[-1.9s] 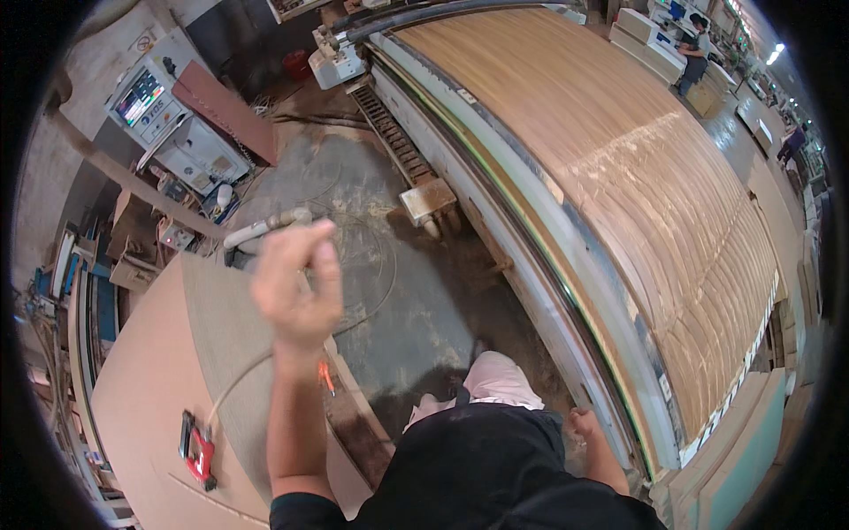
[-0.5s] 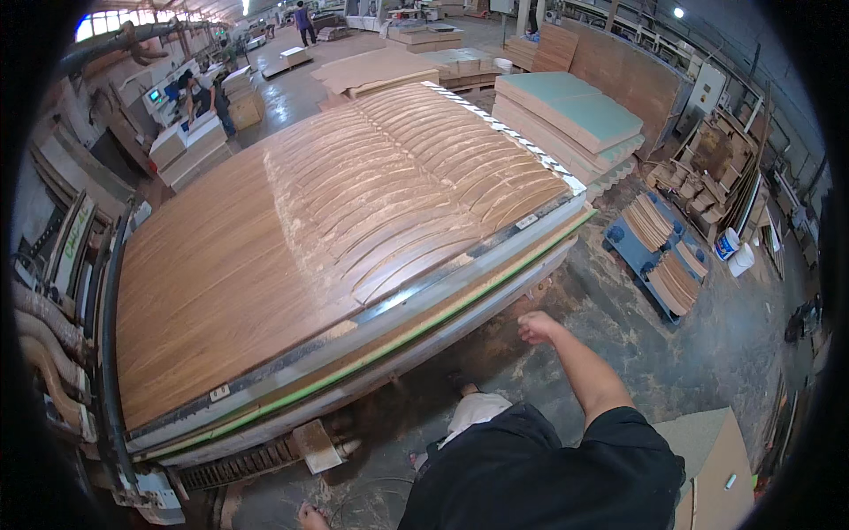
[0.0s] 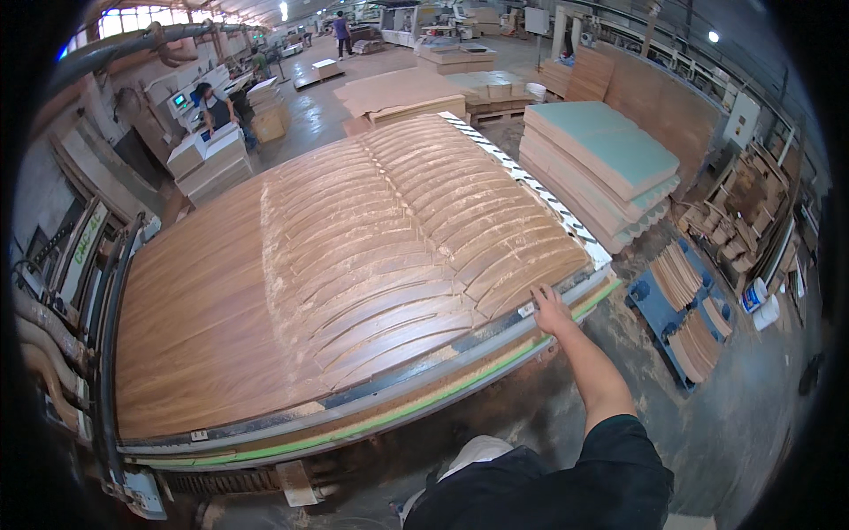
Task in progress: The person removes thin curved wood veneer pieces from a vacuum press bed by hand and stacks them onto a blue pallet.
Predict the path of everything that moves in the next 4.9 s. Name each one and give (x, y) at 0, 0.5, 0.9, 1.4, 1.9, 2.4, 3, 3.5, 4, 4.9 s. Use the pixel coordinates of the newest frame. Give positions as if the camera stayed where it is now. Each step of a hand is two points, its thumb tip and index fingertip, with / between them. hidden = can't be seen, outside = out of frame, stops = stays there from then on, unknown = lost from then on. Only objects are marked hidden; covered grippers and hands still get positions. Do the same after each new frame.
tapered wood offcut: (398, 358) (398, 358) (398, 358) (389, 360) (401, 365) (560, 371) (676, 442) (742, 289) (750, 168) hidden
left hand: (372, 522)/(370, 526) (372, 512)/(366, 514) (368, 494)/(368, 496) (363, 499)/(365, 500) (353, 505)/(357, 510) (512, 411)/(507, 403) (615, 343)/(620, 331) (591, 235)/(589, 223) (645, 233)/(644, 231) (661, 404)/(656, 410)
right hand: (538, 313)/(535, 286) (556, 292)/(544, 281) (550, 299)/(540, 284) (416, 360)/(400, 342) (418, 364)/(411, 355) (584, 383)/(588, 364) (678, 443)/(693, 437) (698, 359)/(694, 366) (758, 173)/(752, 168) (638, 276)/(629, 274)

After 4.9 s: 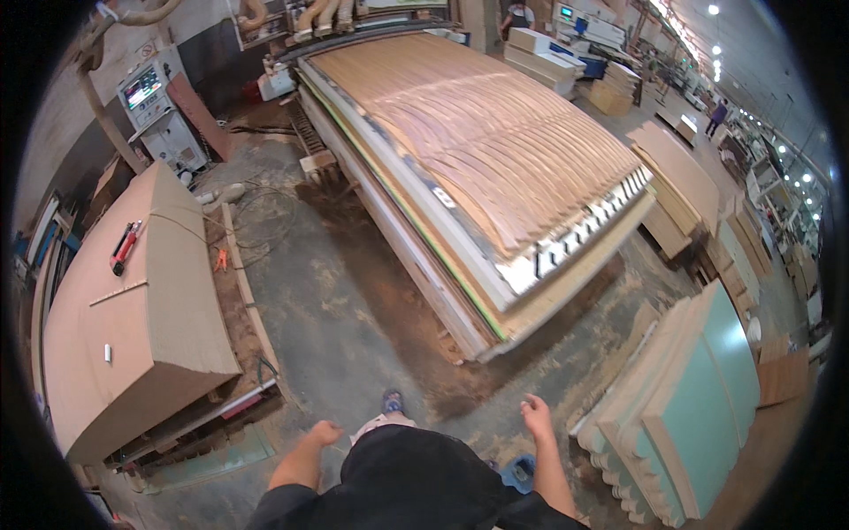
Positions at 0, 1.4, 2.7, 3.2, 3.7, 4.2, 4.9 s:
curved wood slat: (475, 216) (473, 202) (481, 248) (506, 225) (518, 201) (515, 205) (490, 208)
left hand: (341, 431)/(337, 430) (248, 261)/(250, 260) (489, 282)/(486, 282) (512, 246)/(508, 246) (520, 222)/(516, 224) (513, 222)/(508, 226) (502, 233)/(485, 226)
right hand: (521, 403)/(525, 394) (496, 245)/(512, 239) (494, 323)/(513, 299) (511, 335)/(510, 321) (533, 285)/(526, 277) (566, 299)/(551, 284) (573, 281)/(562, 274)

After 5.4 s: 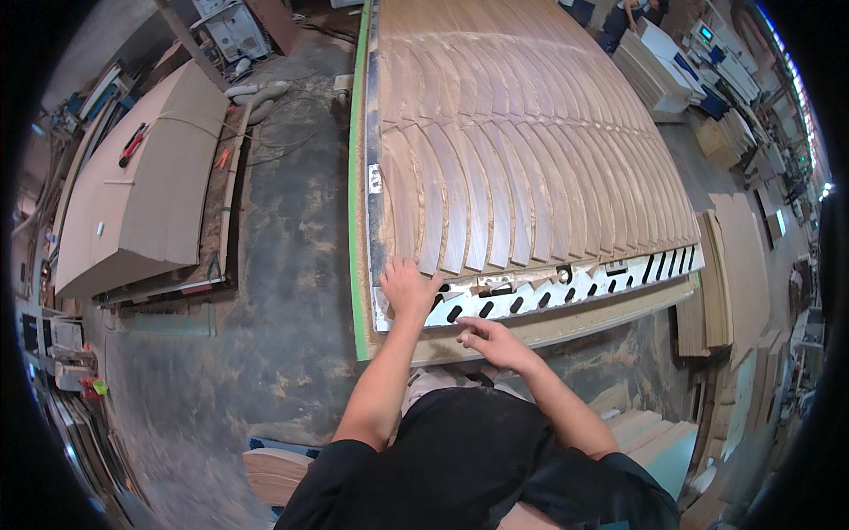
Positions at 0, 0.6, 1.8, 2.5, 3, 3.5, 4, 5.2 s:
curved wood slat: (431, 196) (437, 208) (421, 231) (358, 262) (402, 228) (400, 220) (406, 233) (406, 233)
small wood scraps: hidden hidden hidden hidden hidden hidden (451, 294) (503, 287)
left hand: (436, 275)/(415, 263) (444, 293)/(425, 286) (385, 190)/(396, 189) (348, 252)/(330, 246) (414, 243)/(389, 222) (429, 248)/(410, 229) (446, 302)/(446, 294) (519, 294)/(524, 287)
right hand: (462, 335)/(457, 320) (435, 242)/(439, 236) (428, 295)/(426, 277) (373, 315)/(376, 296) (426, 317)/(438, 289) (483, 298)/(485, 282) (528, 297)/(527, 275) (606, 264)/(612, 250)

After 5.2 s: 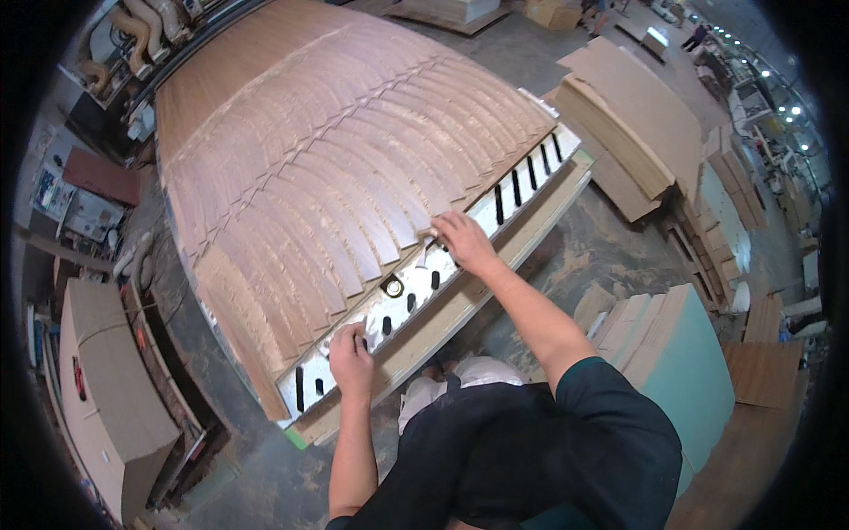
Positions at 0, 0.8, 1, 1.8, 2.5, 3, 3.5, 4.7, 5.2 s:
long jagged wood offcut strip: (458, 219) (499, 199) (529, 178) (542, 175) (551, 170) (553, 167) (568, 157) hidden (798, 288)
small wood scraps: (338, 342) (412, 274) (414, 279) (425, 266) (409, 303) (488, 297) (559, 277) (713, 258) (725, 227)
left hand: (359, 337)/(359, 328) (424, 278)/(422, 261) (417, 286)/(412, 276) (434, 272)/(424, 261) (420, 300)/(403, 293) (499, 297)/(487, 294) (567, 272)/(557, 266) (713, 259)/(709, 260) (727, 231)/(726, 232)
right hand: (442, 238)/(437, 220) (478, 248)/(467, 244) (487, 252)/(476, 248) (511, 254)/(501, 252) (513, 246)/(504, 247) (552, 156)/(541, 155) (570, 148)/(560, 147) (625, 91)/(613, 89) (777, 318)/(773, 330)

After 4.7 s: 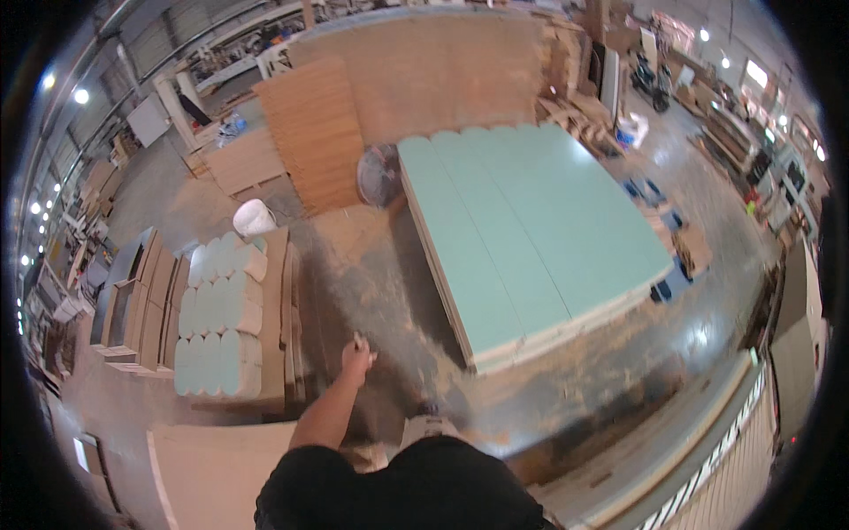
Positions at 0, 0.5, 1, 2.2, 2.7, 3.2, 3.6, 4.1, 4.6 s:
long jagged wood offcut strip: hidden (676, 242) (544, 147) outside hidden hidden hidden hidden hidden
small wood scraps: (359, 343) (286, 351) (234, 297) (331, 125) (305, 107) hidden hidden hidden hidden
left hand: (363, 343)/(368, 346) (289, 345)/(290, 345) (239, 292)/(236, 293) (329, 126)/(329, 123) (307, 106)/(305, 105) unknown

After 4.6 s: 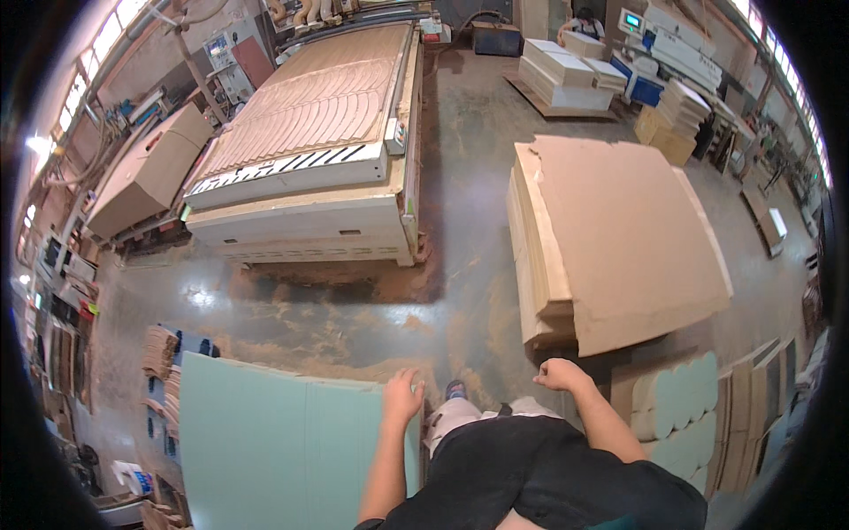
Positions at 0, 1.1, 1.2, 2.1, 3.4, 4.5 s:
left hand: (422, 384)/(416, 370) (324, 313)/(316, 316) (307, 317)/(301, 320) (193, 275)/(192, 278) (215, 178)/(211, 178) (206, 177)/(212, 177)
right hand: (532, 380)/(543, 378) (329, 258)/(333, 259) (306, 259)/(311, 260) (191, 226)/(194, 227) (196, 193)/(204, 193) (210, 159)/(213, 161)

